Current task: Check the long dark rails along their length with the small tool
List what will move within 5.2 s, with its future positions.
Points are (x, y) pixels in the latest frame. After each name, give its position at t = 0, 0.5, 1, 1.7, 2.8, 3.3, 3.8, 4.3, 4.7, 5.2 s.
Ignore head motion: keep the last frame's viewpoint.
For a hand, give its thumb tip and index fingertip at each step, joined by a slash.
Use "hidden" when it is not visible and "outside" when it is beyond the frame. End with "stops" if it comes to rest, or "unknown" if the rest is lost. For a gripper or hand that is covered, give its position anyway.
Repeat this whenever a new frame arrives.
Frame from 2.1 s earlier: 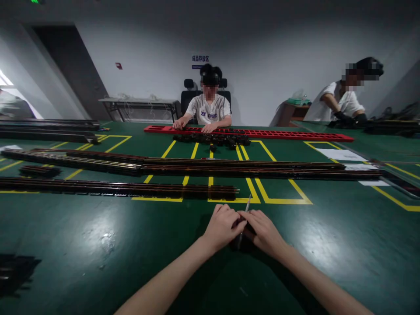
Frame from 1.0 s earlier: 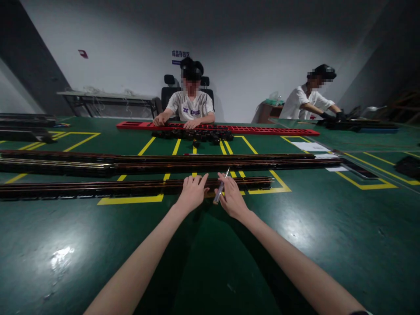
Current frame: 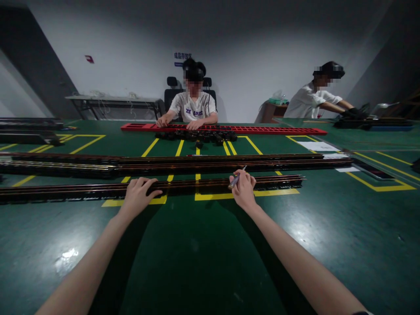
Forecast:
long dark rail with copper strips: (144, 189) (183, 184) (200, 182) (221, 179) (249, 177) (254, 177) (263, 175) (248, 177) (240, 178) (231, 182)
small screwdriver-like tool: (237, 178) (224, 187) (235, 179) (227, 186) (227, 185) (227, 185) (228, 185) (230, 183) (228, 186) (232, 183)
left hand: (159, 188)/(157, 181) (197, 186)/(193, 178) (181, 185)/(175, 176) (202, 183)/(198, 175) (178, 184)/(169, 180) (187, 185)/(176, 182) (188, 185)/(183, 181) (191, 185)/(187, 181) (193, 185)/(189, 181) (199, 187)/(194, 183)
right hand: (232, 177)/(233, 174) (217, 189)/(218, 185) (227, 178)/(233, 179) (219, 188)/(222, 184) (220, 186)/(222, 183) (219, 187)/(222, 182) (220, 186)/(225, 184) (219, 185)/(226, 182) (219, 187)/(225, 185) (223, 182)/(229, 181)

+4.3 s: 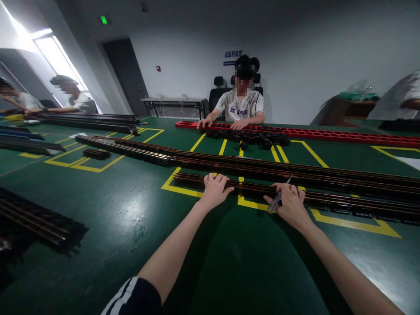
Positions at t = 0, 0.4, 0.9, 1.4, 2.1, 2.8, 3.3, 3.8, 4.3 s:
long dark rail with copper strips: (328, 201) (324, 202) (321, 207) (329, 210) (333, 211) (322, 208) (314, 204) (307, 202) (309, 203)
small screwdriver-like tool: (279, 196) (276, 199) (283, 196) (287, 195) (289, 196) (291, 192) (226, 167) (207, 169) (205, 168)
left hand: (233, 187)/(229, 182) (235, 188)/(231, 183) (242, 191)/(237, 186) (219, 175)/(220, 175) (184, 175)/(187, 182) stops
right hand: (264, 195)/(274, 193) (264, 197)/(272, 196) (270, 193)/(277, 193) (278, 190)/(283, 193) (280, 191)/(285, 194) (280, 185)/(279, 180) (211, 164)/(212, 172) (195, 171)/(197, 174) (194, 167)/(195, 173)

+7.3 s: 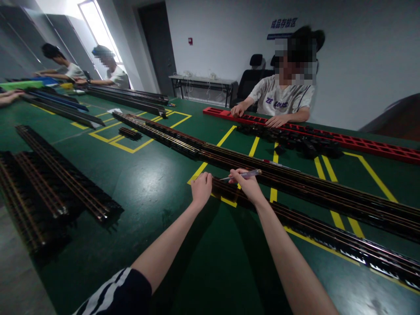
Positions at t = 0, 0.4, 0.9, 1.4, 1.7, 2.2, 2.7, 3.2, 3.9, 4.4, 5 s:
long dark rail with copper strips: (364, 252) (368, 254) (377, 259) (374, 257) (374, 258) (372, 257) (373, 258) stops
small screwdriver-like tool: (242, 176) (244, 176) (252, 180) (255, 180) (257, 180) (260, 179) (259, 180) (258, 180) (263, 180) stops
left hand: (209, 174)/(213, 181) (213, 174)/(213, 180) (216, 177)/(216, 178) (220, 187)/(227, 180) (221, 191)/(228, 180) (219, 187)/(228, 181) (220, 187)/(229, 182) (214, 185)/(222, 180) (227, 194)/(232, 183) stops
right hand: (230, 169)/(230, 177) (232, 169)/(232, 179) (238, 173)/(239, 182) (243, 174)/(242, 182) (245, 175)/(244, 183) (249, 176)/(247, 183) (247, 173)/(246, 182) (244, 173)/(244, 182) (253, 169)/(251, 183) (251, 171)/(249, 182) (251, 175)/(250, 186)

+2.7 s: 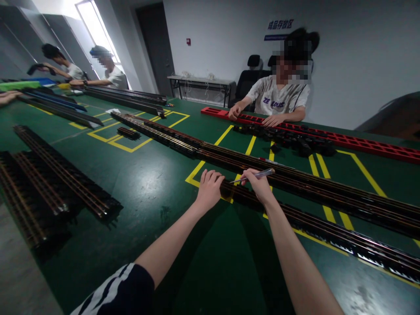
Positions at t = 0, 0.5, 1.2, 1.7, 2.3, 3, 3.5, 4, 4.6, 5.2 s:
small screwdriver-like tool: (254, 177) (253, 176) (257, 176) (257, 177) (258, 178) stops
left hand: (217, 185)/(225, 179) (211, 182)/(219, 178) (224, 190)/(228, 180) (224, 188)/(226, 181) (223, 188)/(227, 182) (223, 188)/(227, 182) (223, 188)/(227, 182) (223, 187)/(227, 181) (218, 185)/(225, 181) (214, 183)/(222, 180)
right hand: (242, 170)/(242, 179) (240, 170)/(240, 179) (248, 166)/(246, 179) (247, 167)/(245, 179) (246, 172)/(246, 182) (248, 177)/(248, 183) (251, 178)/(251, 183) (251, 177)/(251, 183) (246, 176)/(245, 183) (249, 177)/(248, 184)

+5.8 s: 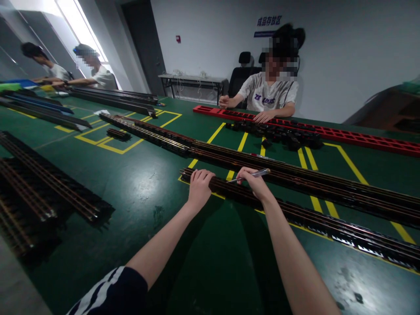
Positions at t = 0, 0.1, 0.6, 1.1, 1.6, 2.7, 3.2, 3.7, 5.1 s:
long dark rail with copper strips: (336, 230) (337, 231) (335, 230) (337, 231) (334, 228) (323, 226) (323, 225) (323, 226) (319, 224)
left hand: (206, 181)/(216, 177) (209, 182)/(220, 178) (218, 187)/(223, 180) (217, 186)/(223, 180) (216, 185)/(222, 180) (209, 182)/(218, 177) (218, 189)/(225, 180) (220, 189)/(225, 181) (218, 186)/(222, 180)

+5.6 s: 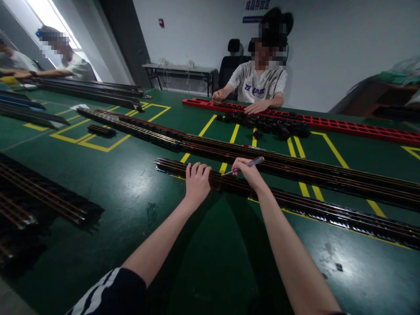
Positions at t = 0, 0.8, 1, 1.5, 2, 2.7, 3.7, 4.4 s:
long dark rail with copper strips: (297, 205) (296, 204) (296, 204) (296, 204) (296, 204) (296, 204) (290, 202) (284, 200)
left hand: (206, 176)/(211, 170) (218, 182)/(219, 172) (216, 182)/(218, 173) (215, 181)/(218, 174) (215, 181)/(218, 173) (215, 181)/(217, 173) (211, 179)/(217, 172) (206, 178)/(215, 172)

